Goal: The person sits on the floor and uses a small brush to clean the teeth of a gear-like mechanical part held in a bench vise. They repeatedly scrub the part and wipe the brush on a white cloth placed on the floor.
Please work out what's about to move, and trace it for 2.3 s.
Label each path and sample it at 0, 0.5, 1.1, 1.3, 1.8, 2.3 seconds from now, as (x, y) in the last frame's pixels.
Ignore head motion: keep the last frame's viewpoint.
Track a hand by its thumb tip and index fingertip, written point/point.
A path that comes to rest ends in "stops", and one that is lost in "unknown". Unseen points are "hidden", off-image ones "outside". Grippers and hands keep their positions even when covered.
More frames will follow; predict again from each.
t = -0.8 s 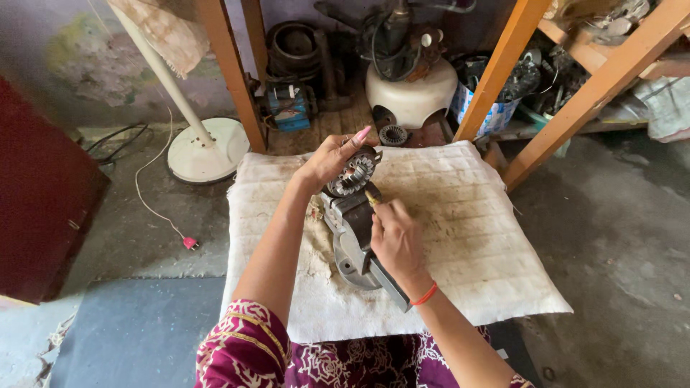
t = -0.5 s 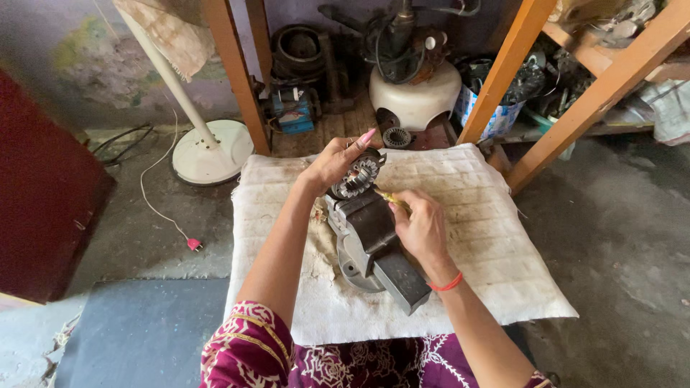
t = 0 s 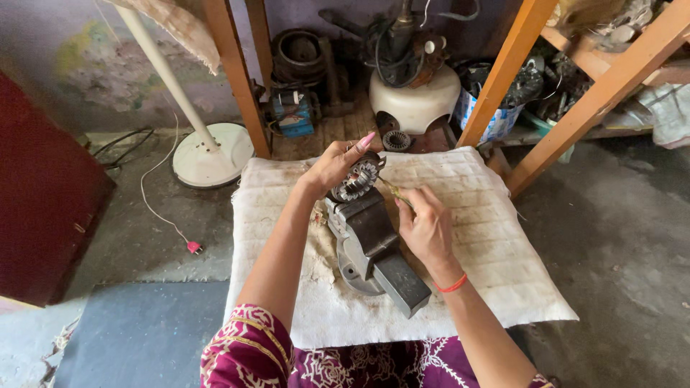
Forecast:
small yellow-handled brush: (396, 192) (389, 205) (431, 256) stops
right hand: (402, 201)/(401, 194) (395, 211)/(395, 206) (429, 265)/(433, 259) (424, 271)/(429, 267) (431, 264)/(443, 242) (385, 181)/(384, 172)

